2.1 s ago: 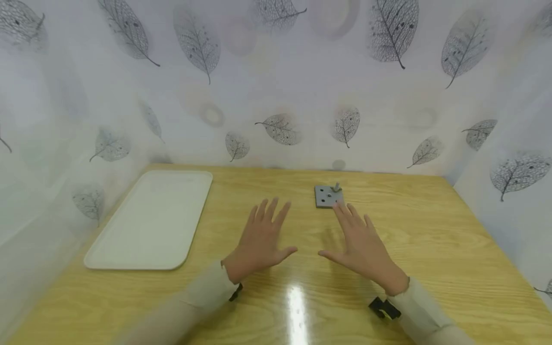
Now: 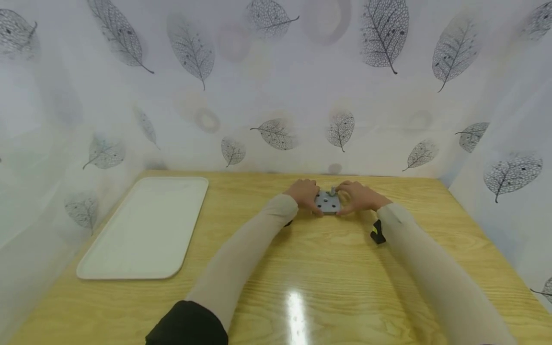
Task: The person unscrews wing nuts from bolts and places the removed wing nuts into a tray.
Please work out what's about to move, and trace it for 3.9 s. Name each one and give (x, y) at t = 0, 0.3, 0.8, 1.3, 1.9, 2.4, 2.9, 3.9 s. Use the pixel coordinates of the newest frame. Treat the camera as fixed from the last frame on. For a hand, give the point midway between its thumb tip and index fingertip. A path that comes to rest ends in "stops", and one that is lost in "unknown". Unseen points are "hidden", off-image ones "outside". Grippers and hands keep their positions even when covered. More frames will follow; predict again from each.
gray metal plate with bolt: (328, 202) (329, 198) (332, 196) (328, 195) (325, 199) (323, 202) (321, 210) (323, 224)
metal wing nut: (332, 194) (333, 189) (334, 183) (325, 178) (316, 182) (314, 186) (312, 192) (312, 207)
right hand: (336, 202) (339, 198) (343, 190) (332, 183) (324, 191) (321, 196) (320, 206) (323, 217)

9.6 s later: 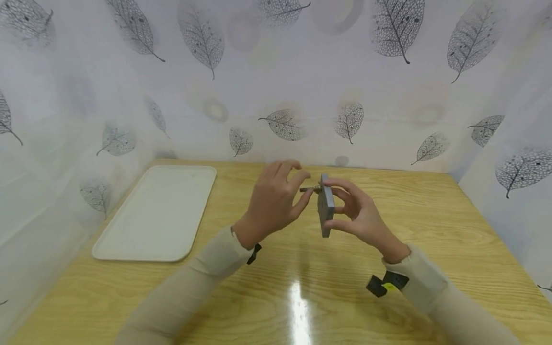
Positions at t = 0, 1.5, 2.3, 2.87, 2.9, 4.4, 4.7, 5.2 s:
left hand: (309, 184) (311, 192) (308, 186) (311, 194) (311, 194) (311, 196) (311, 189) (310, 190)

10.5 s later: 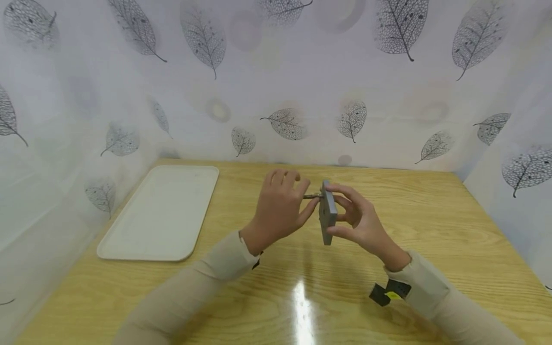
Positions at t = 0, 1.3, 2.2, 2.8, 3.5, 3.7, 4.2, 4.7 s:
metal wing nut: (318, 196) (315, 196) (314, 197) (315, 197) (310, 198) (308, 202) (309, 201) (311, 198)

